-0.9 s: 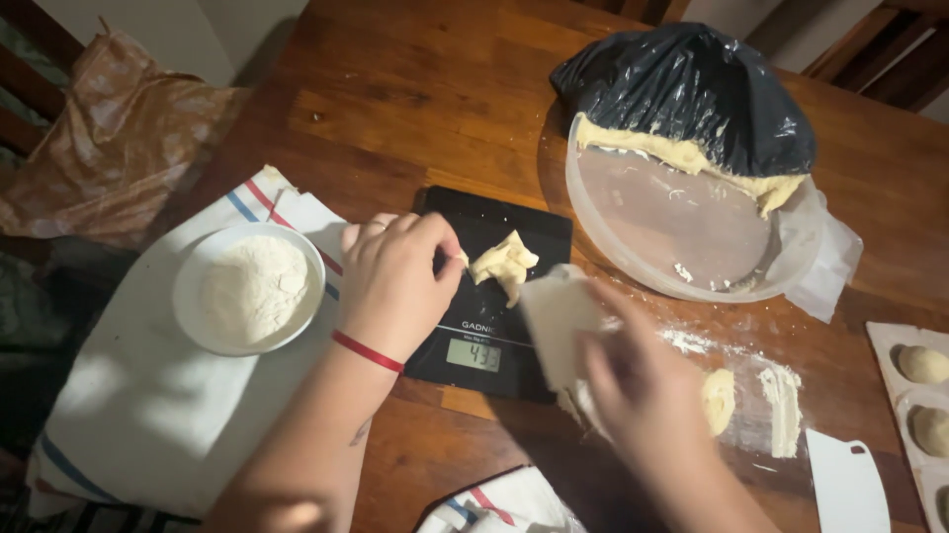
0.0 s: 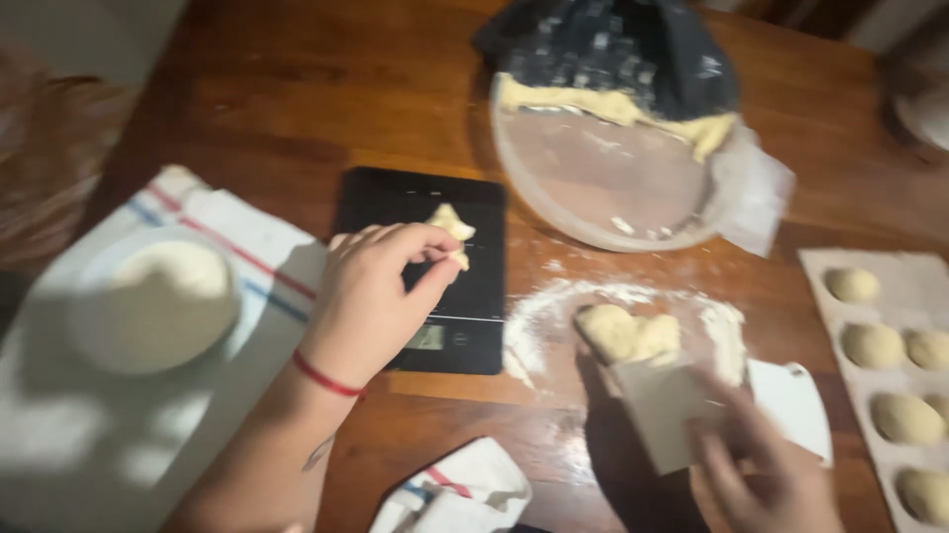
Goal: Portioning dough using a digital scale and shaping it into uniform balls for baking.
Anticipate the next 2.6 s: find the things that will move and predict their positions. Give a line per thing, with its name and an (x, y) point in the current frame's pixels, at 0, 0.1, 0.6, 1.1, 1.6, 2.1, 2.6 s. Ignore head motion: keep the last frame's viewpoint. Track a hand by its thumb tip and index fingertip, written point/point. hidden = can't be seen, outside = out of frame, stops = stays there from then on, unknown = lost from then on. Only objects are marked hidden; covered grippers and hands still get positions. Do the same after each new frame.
white plastic dough scraper: (663, 410) (660, 418) (722, 373) (671, 335) (651, 379) (725, 394) (742, 388)
small cut wedge of dough: hidden hidden hidden (646, 346) (616, 388) (613, 383) (602, 382)
tiny scrap of dough: (457, 259) (473, 273) hidden hidden hidden hidden hidden
large lump of dough: (629, 335) (629, 335) (629, 335) (678, 304) (670, 315) stops
left hand: (454, 263)/(456, 254) (475, 277)/(478, 264) (584, 377)/(585, 379) (582, 389)/(583, 395) (624, 391)/(617, 385) (619, 427)/(630, 398) (466, 253)/(427, 190)
right hand: (700, 433)/(705, 374) (691, 446)/(686, 383) (744, 404)/(750, 353) (693, 351)/(691, 309) (674, 403)/(682, 355) (758, 415)/(783, 383) (776, 409)/(803, 376)

